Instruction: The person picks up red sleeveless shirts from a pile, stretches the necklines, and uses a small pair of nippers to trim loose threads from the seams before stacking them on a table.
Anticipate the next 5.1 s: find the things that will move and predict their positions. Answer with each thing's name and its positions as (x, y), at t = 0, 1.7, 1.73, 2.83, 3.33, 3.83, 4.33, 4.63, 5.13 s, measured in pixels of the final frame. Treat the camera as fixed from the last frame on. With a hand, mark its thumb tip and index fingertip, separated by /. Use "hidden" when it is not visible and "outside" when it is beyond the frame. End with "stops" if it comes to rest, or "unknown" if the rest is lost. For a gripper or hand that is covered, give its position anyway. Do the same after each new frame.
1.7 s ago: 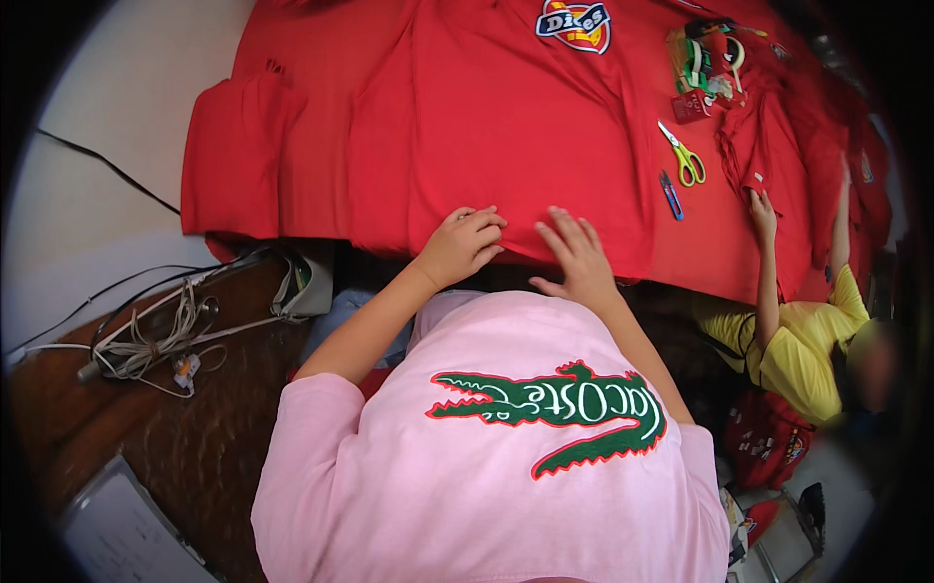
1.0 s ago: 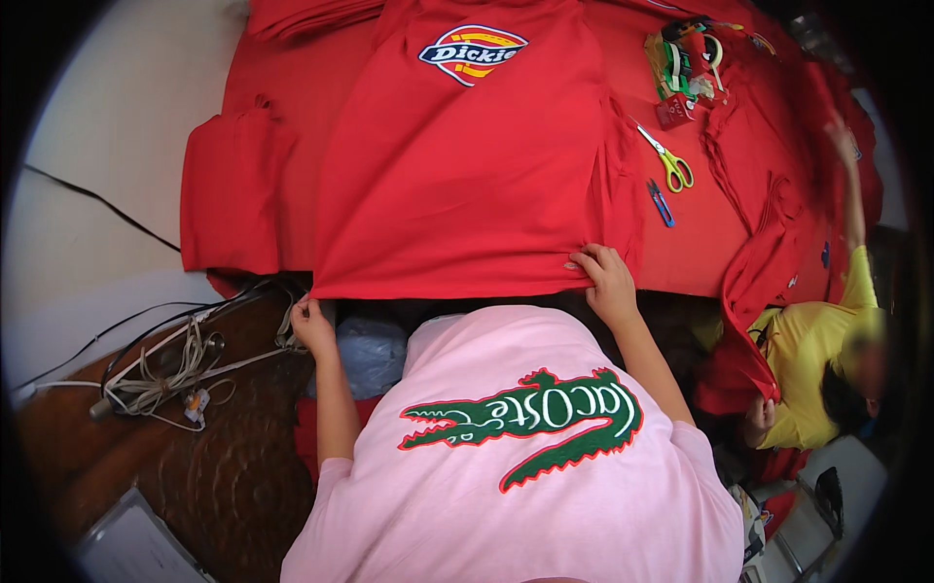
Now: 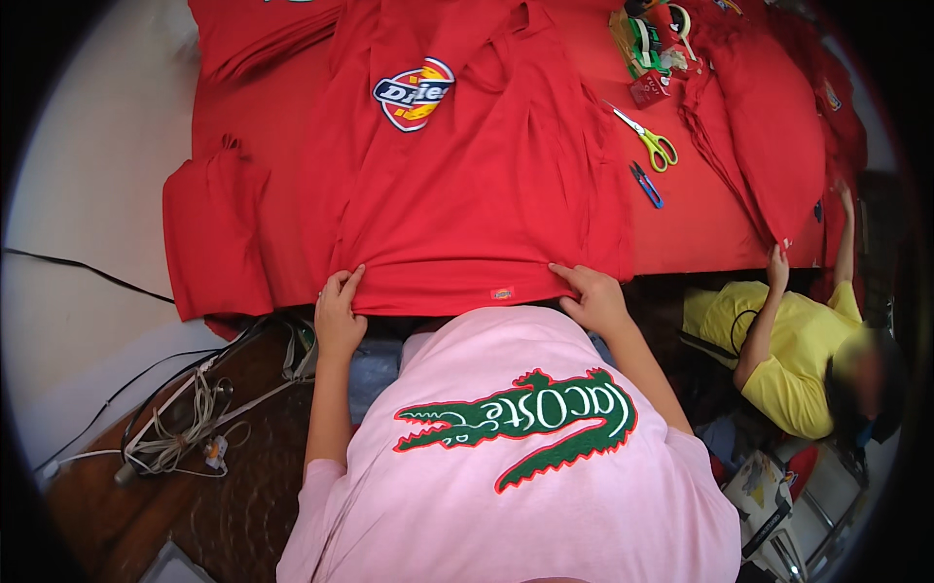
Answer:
red sleeveless Dickies shirt: (460, 168) (468, 170) (468, 169) (446, 147) (478, 163) (488, 236) (488, 236) (509, 207) (487, 217)
left hand: (359, 304)/(363, 267) (450, 166)/(421, 128) (451, 165)/(421, 127) (455, 305)/(457, 266) (304, 312)/(293, 295) (399, 396)/(386, 384) (401, 140)/(411, 133) (400, 56)/(427, 58) (280, 81)/(324, 58)
right hand: (569, 292)/(561, 272) (496, 84)/(499, 50) (495, 80)/(499, 46) (528, 271)/(524, 262) (704, 323)/(709, 317) (626, 355)/(627, 352) (546, 140)/(529, 153) (599, 58)/(579, 57) (650, 76)/(634, 77)

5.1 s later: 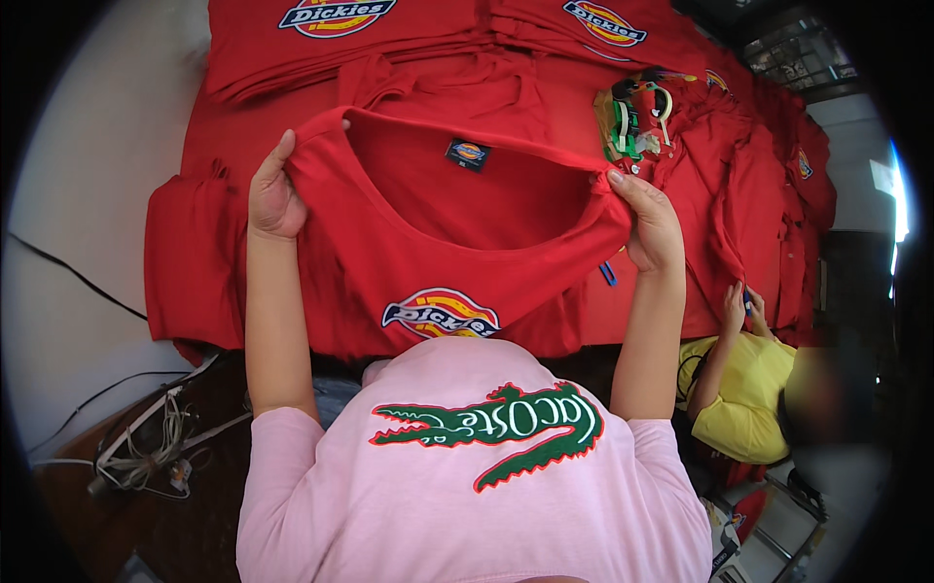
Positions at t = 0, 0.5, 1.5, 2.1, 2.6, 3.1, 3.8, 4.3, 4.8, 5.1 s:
red sleeveless Dickies shirt: (452, 284) (495, 349) (497, 377) (471, 336) (480, 344) (490, 331) (477, 266) (466, 249) (417, 222) (426, 233)
left hand: (282, 133)/(326, 117) (240, 310)/(286, 308) (362, 387)/(397, 430) (272, 322)/(388, 351) (230, 283)/(350, 299) (242, 305)/(382, 320) (212, 133)/(343, 120) (242, 104)/(361, 96) (502, 247)/(480, 206) (518, 274)/(506, 227)
right hand: (618, 175)/(603, 174) (726, 319)/(719, 312) (617, 387)/(590, 385) (599, 343)/(593, 318) (659, 347)/(635, 341) (667, 320)/(622, 317) (740, 177)/(650, 134) (704, 133)/(622, 102) (517, 247)/(466, 230) (505, 302)/(469, 266)

